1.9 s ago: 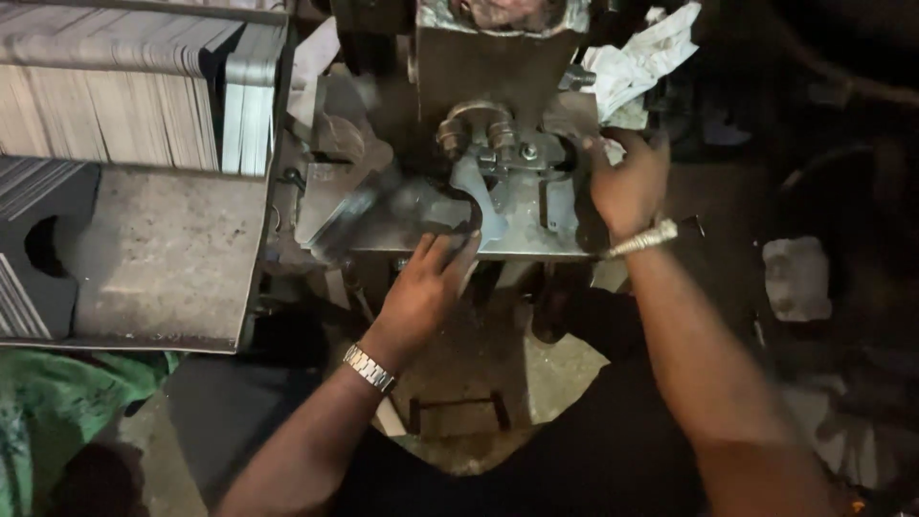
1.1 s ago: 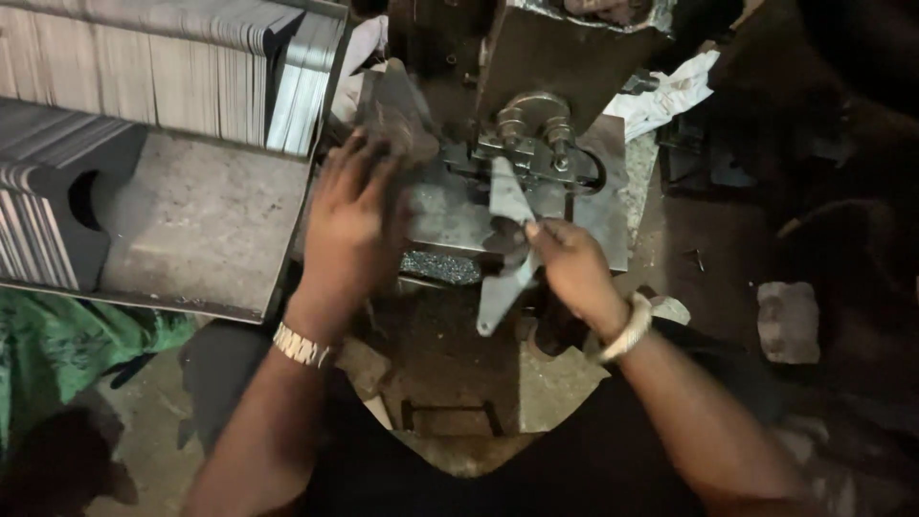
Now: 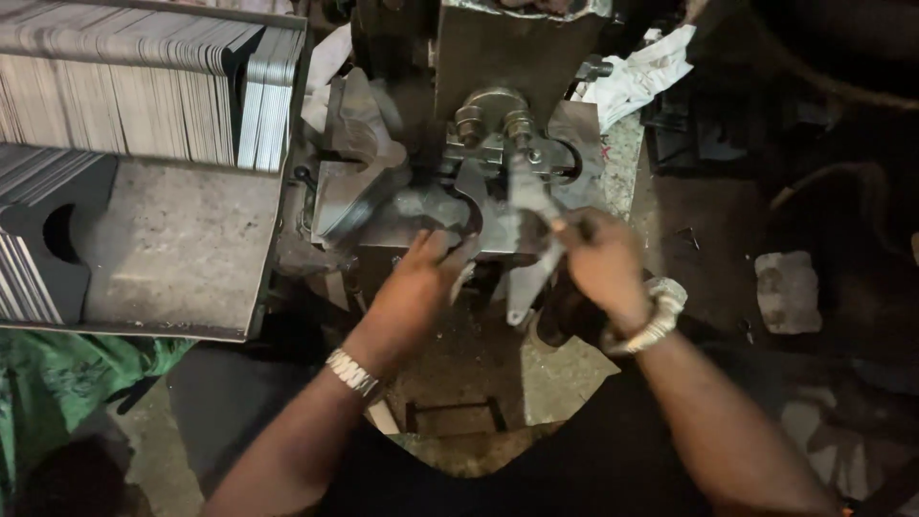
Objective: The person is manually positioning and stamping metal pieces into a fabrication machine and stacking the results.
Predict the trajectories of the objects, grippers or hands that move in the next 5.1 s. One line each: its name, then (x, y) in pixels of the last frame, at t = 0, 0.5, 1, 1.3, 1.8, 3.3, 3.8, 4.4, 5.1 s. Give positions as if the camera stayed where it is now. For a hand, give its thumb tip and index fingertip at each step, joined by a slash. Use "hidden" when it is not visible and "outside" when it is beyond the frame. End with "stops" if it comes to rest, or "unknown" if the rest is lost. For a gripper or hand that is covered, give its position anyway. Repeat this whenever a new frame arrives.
notched flat metal plate: (553, 234) (601, 164) (590, 166) (590, 166) (590, 166) hidden hidden hidden hidden
notched flat metal plate: (491, 218) (506, 218) (500, 216) (483, 257) (493, 223) (603, 169) (593, 166) stops
notched flat metal plate: (381, 154) (381, 154) (381, 154) (381, 154) (381, 154) (503, 218) (495, 223) (493, 225) (506, 240)
notched flat metal plate: hidden hidden hidden hidden hidden (385, 151) (385, 151) (385, 151) (456, 216)
left hand: (462, 275)/(476, 234) (465, 281)/(486, 237) (476, 271)/(484, 237) (456, 291)/(447, 243) (359, 199)/(353, 159) (472, 274)/(491, 230) (465, 284)/(482, 247) (357, 203)/(352, 159) (414, 258)/(429, 222)
right hand: (556, 222)/(560, 219) (595, 157)/(606, 151) (503, 257)/(488, 212) (504, 278)/(499, 260) (495, 193)/(488, 210) (609, 156)/(627, 149) (495, 261)/(477, 228) (493, 193)/(486, 211) (509, 212)/(503, 215)

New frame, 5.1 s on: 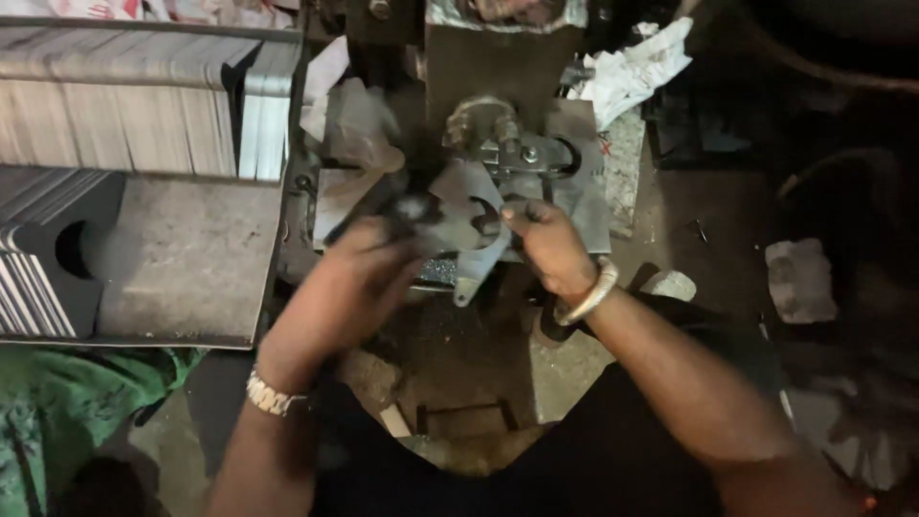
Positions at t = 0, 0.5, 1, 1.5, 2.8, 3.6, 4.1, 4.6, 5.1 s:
notched flat metal plate: (505, 237) (606, 168) (588, 153) (588, 153) (588, 153) hidden hidden hidden hidden
notched flat metal plate: (454, 215) (502, 213) (501, 214) (472, 255) (555, 235) (588, 163) stops
notched flat metal plate: (376, 155) (376, 155) (376, 155) (376, 155) (496, 221) (502, 214) (473, 249) (517, 214) (504, 238)
notched flat metal plate: hidden hidden hidden hidden (383, 157) (383, 157) (383, 157) (383, 157) (431, 223)
left hand: (415, 258)/(427, 222) (466, 277)/(491, 229) (475, 276)/(488, 230) (430, 268)/(430, 219) (470, 268)/(478, 232) (476, 277)/(488, 233) (431, 273)/(429, 213) (364, 222)/(365, 169) (407, 270)/(412, 237)
right hand: (507, 209)/(501, 213) (613, 163)/(612, 165) (580, 174)/(585, 154) (500, 270)/(503, 264) (561, 221)/(562, 220) (559, 195)/(561, 174) (498, 268)/(487, 241) (528, 211)/(532, 218) (506, 220)/(499, 215)

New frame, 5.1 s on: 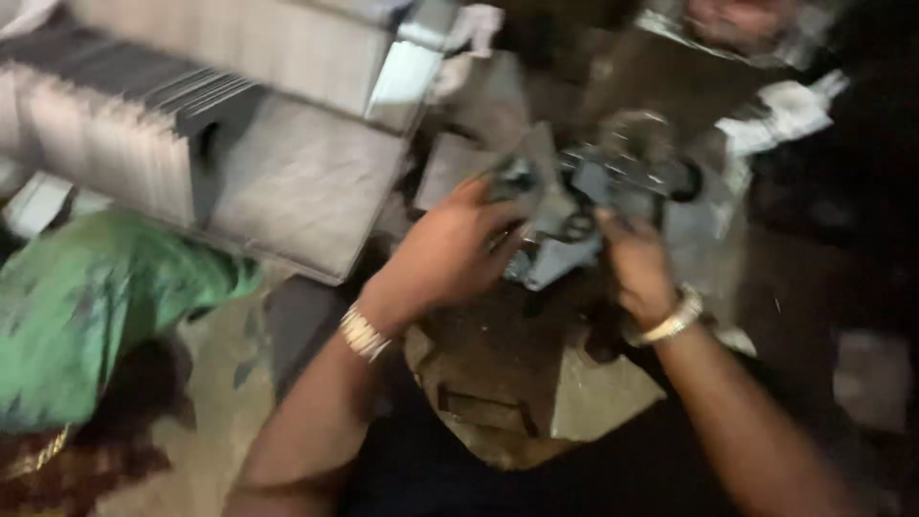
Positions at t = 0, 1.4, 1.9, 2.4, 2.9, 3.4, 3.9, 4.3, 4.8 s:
notched flat metal plate: (595, 233) (710, 194) (716, 174) (716, 174) (716, 174) (716, 174) (716, 174) hidden hidden
notched flat metal plate: (546, 194) (605, 223) (599, 222) (584, 235) (585, 219) (588, 217) (702, 243) (719, 188) (727, 176)
notched flat metal plate: hidden (502, 132) (502, 132) (502, 132) (502, 132) (505, 129) (600, 224) stops
left hand: (511, 233)/(527, 202) (552, 273)/(583, 232) (567, 269)/(581, 230) (563, 282)/(576, 233) (475, 166)/(475, 134) (482, 172)/(497, 139) (569, 268)/(584, 232) (557, 278)/(584, 234) (566, 269)/(587, 234)
right hand: (602, 215)/(592, 210) (713, 177)/(718, 168) (628, 244)/(643, 198) (589, 270)/(586, 239) (594, 195)/(581, 205) (591, 195)/(578, 195) (707, 227)/(711, 232) (715, 172)/(723, 166) (611, 251)/(612, 209)

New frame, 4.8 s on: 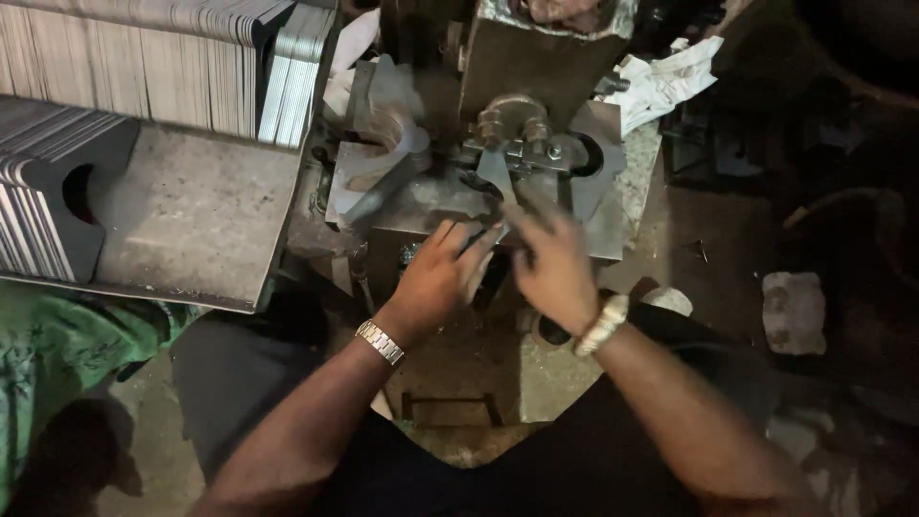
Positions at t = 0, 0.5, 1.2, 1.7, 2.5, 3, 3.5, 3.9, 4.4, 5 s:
notched flat metal plate: (513, 208) (514, 228) (511, 213) (597, 215) (610, 145) (610, 145) (610, 145) (610, 145) (610, 145) hidden
notched flat metal plate: (406, 141) (406, 141) (416, 130) (508, 206) (515, 216) (478, 237) (511, 220) (502, 216) (608, 216) (620, 159)
notched flat metal plate: hidden hidden hidden (408, 132) (408, 132) (408, 132) (408, 132) (397, 128) (508, 211) (518, 203)
left hand: (484, 261)/(496, 224) (381, 180)/(372, 142) (393, 175)/(398, 140) (477, 256)/(490, 216) (484, 266)/(503, 221) (432, 236)/(434, 184) (376, 174)/(380, 139) (365, 179)/(375, 139) (475, 251)/(493, 221) (487, 255)/(506, 214)
right hand: (524, 237)/(516, 196) (509, 215)/(500, 225) (514, 190)/(500, 196) (596, 206)/(603, 210) (575, 203)/(578, 184) (510, 267)/(503, 264) (512, 186)/(500, 197) (506, 188)/(495, 195) (607, 202)/(603, 204) (614, 135)/(628, 132)

